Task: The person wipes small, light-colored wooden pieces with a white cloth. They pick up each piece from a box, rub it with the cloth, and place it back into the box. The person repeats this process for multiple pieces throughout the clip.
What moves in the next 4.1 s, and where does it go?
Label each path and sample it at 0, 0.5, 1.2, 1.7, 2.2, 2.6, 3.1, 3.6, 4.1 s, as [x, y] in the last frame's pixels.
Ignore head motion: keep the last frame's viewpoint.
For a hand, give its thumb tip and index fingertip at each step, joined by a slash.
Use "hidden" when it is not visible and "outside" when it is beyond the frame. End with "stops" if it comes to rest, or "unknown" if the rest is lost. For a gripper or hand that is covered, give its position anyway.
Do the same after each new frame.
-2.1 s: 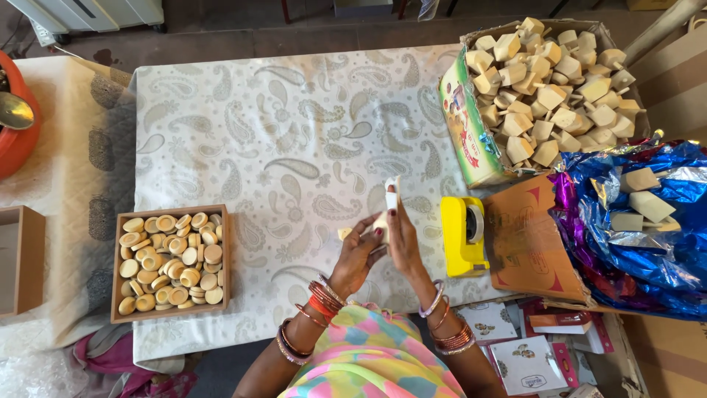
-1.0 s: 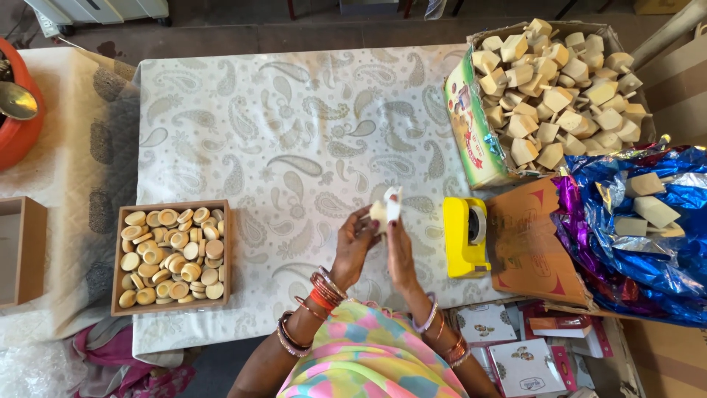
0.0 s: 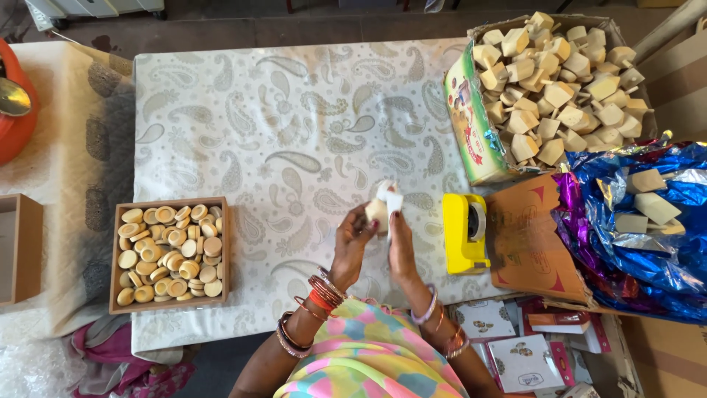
white cloth: [391, 199] [401, 210] [380, 231] [393, 250] [412, 237] [413, 233] [424, 224] [386, 221] [385, 218]
pale wooden spinning top: [377, 211] [366, 220] [369, 226] [380, 247] [321, 243] stops
pale wooden spinning top: [348, 228] [348, 228] [348, 228] [348, 228] [348, 228] [356, 226] [361, 221] [376, 211] [372, 203]
left hand: [376, 223]/[372, 204] [357, 221]/[361, 207] [365, 230]/[370, 224] [360, 263]/[388, 254] [323, 252]/[317, 236] [360, 229]/[341, 211] [362, 230]/[351, 210] [373, 223]/[366, 199] [367, 213]/[364, 195]
right hand: [396, 216]/[384, 205] [431, 206]/[409, 186] [389, 231]/[391, 219] [388, 235]/[373, 239] [431, 228]/[405, 223] [437, 223]/[413, 217] [436, 219]/[432, 213] [384, 232]/[386, 207] [386, 234]/[387, 204]

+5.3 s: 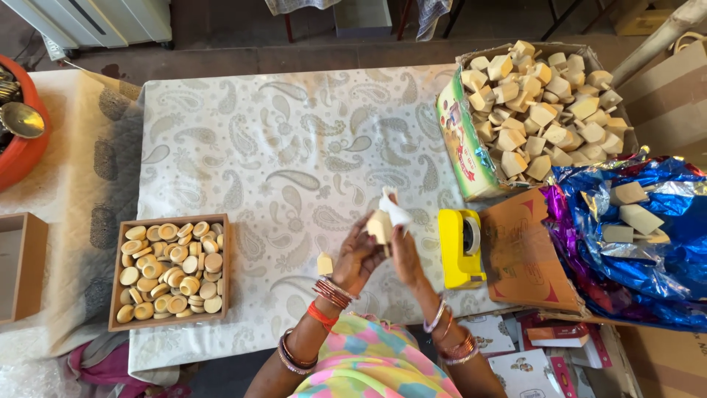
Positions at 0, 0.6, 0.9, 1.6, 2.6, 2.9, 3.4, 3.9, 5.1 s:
white cloth: [394, 211] [384, 238] [392, 216] [377, 240] [392, 220] [397, 234] [388, 237] [384, 237] [381, 235]
pale wooden spinning top: [379, 227] [366, 219] [381, 235] [360, 219] [381, 235] [376, 218] [371, 219] [373, 232] hidden
left hand: [375, 241]/[373, 213] [369, 230]/[366, 210] [384, 248]/[386, 228] [362, 229]/[361, 213] [383, 243]/[382, 230] [376, 228]/[376, 213] [373, 228]/[367, 215] [378, 243]/[375, 228] [376, 250]/[375, 233]
right hand: [401, 225]/[379, 227] [388, 251]/[384, 220] [398, 229]/[395, 205] [371, 256]/[379, 223] [393, 232]/[393, 209] [396, 239]/[387, 224] [386, 251]/[389, 218] [380, 254]/[382, 220] [386, 239]/[375, 225]

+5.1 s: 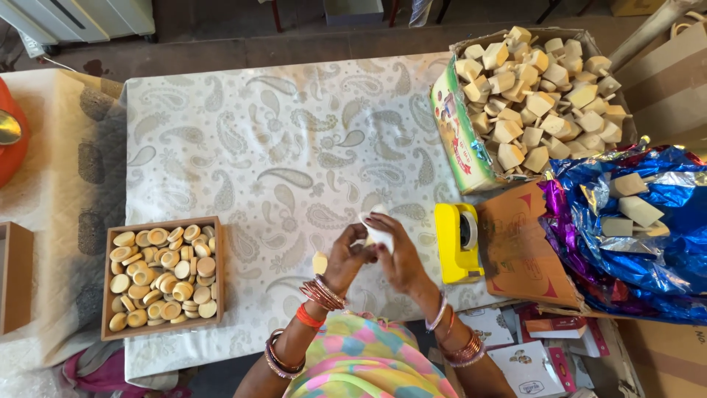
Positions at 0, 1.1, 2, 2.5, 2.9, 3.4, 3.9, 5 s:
white cloth: [377, 233] [388, 235] [368, 243] [364, 242] [370, 239] [379, 247] [382, 240] [392, 219]
pale wooden spinning top: hidden [368, 216] [354, 220] [355, 223] [357, 221] [360, 219] [364, 221] [386, 242]
left hand: [372, 248]/[371, 231] [370, 228]/[364, 212] [354, 231]/[355, 221] [355, 233]/[355, 225] [357, 232]/[358, 222] [359, 219]/[369, 220] [360, 228]/[362, 219] [383, 250]/[383, 237]
right hand: [382, 238]/[371, 223] [382, 248]/[387, 214] [367, 263]/[368, 222] [360, 262]/[364, 223] [371, 258]/[374, 219] [380, 257]/[379, 224] [384, 253]/[382, 217] [405, 233]/[395, 207]

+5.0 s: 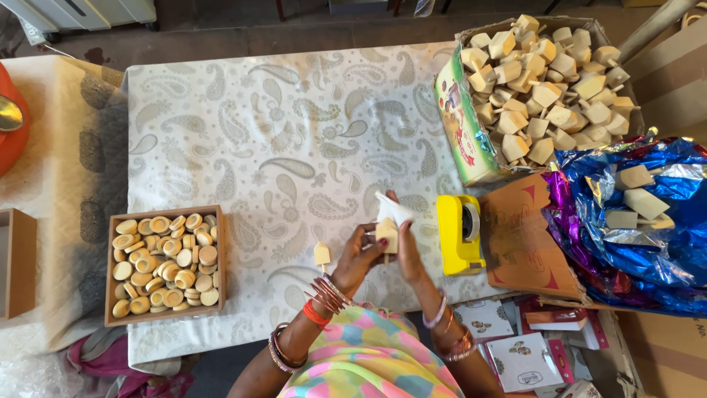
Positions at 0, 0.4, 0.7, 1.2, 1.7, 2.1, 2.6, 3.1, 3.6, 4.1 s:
white cloth: [392, 210] [387, 221] [386, 220] [391, 219] [387, 226] [390, 210] [387, 212] [388, 214] [392, 209] [384, 217]
pale wooden spinning top: [387, 233] [373, 222] [369, 221] [372, 215] [367, 215] [382, 227] [377, 228] [372, 221] [375, 218] [367, 219]
left hand: [383, 241]/[383, 229] [369, 230]/[372, 220] [366, 231]/[367, 216] [373, 229]/[365, 204] [364, 225]/[360, 204] [377, 238]/[377, 216] [372, 233]/[377, 218] [367, 231]/[367, 214] [368, 232]/[368, 209] [370, 231]/[363, 206]
right hand: [405, 224]/[395, 199] [389, 238]/[387, 208] [391, 233]/[389, 202] [404, 229]/[391, 202] [399, 231]/[382, 213] [406, 218]/[389, 193] [394, 222]/[384, 194] [390, 227]/[383, 199] [399, 223]/[377, 213] [391, 228]/[377, 210]

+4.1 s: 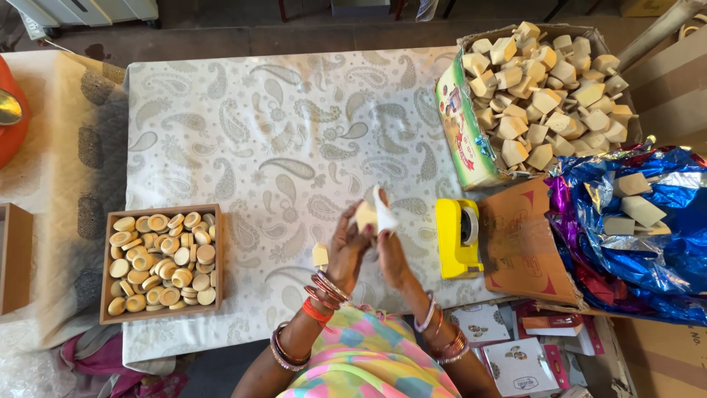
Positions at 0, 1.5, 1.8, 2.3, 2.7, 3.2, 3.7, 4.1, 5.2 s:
white cloth: [383, 214] [379, 221] [386, 204] [384, 210] [383, 215] [386, 212] [385, 213] [376, 223] [367, 248]
pale wooden spinning top: [366, 217] [361, 214] [379, 238] [376, 241] [369, 232] [382, 237] [378, 232] [362, 221] hidden
left hand: [369, 229]/[362, 203] [363, 221]/[362, 203] [376, 243]/[381, 226] [376, 247]/[380, 230] [374, 245]/[374, 224] [379, 249]/[380, 231] [376, 246]/[377, 228] [362, 234]/[362, 218] [356, 243]/[366, 252]
right hand: [390, 226]/[376, 207] [380, 237]/[384, 198] [391, 220]/[382, 194] [384, 223]/[380, 195] [392, 226]/[385, 197] [399, 219]/[386, 195] [391, 223]/[385, 191] [378, 237]/[377, 202] [370, 257]/[365, 247]

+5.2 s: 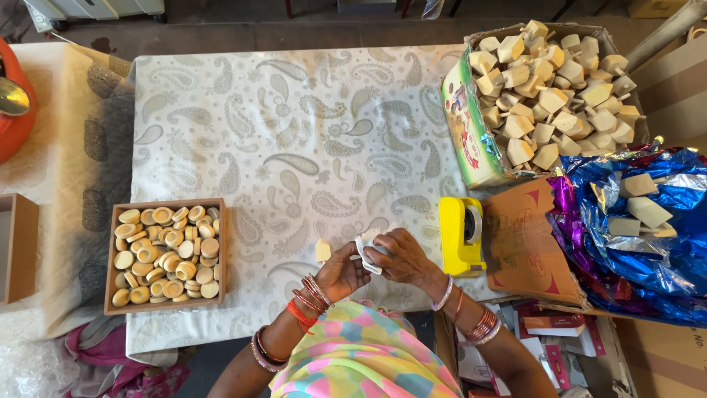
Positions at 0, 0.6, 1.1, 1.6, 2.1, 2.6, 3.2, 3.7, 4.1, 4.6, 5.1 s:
white cloth: [369, 250] [386, 263] [375, 234] [380, 221] [382, 225] [374, 203] [383, 207] [389, 206] [379, 210] [393, 213] [383, 206]
pale wooden spinning top: hidden [374, 239] [351, 215] [363, 219] [367, 226] [374, 233] [380, 231] [380, 228] [382, 237] [369, 225] [376, 233]
left hand: [358, 245]/[368, 254] [365, 249]/[362, 231] [346, 223]/[342, 212] [364, 232]/[355, 209] [372, 239]/[362, 216] [377, 248]/[372, 222] [384, 246]/[379, 222] [380, 239]/[377, 217] [381, 251]/[381, 227] [371, 235]/[367, 213] [377, 246]/[373, 219]
right hand: [372, 258]/[367, 249] [389, 223]/[381, 231] [371, 240]/[364, 239] [383, 235]/[379, 216] [390, 234]/[382, 211] [400, 208]/[378, 210] [405, 213]/[387, 214] [404, 217]/[391, 212] [400, 217]/[384, 217] [411, 214]/[393, 206] [401, 216]/[384, 213]

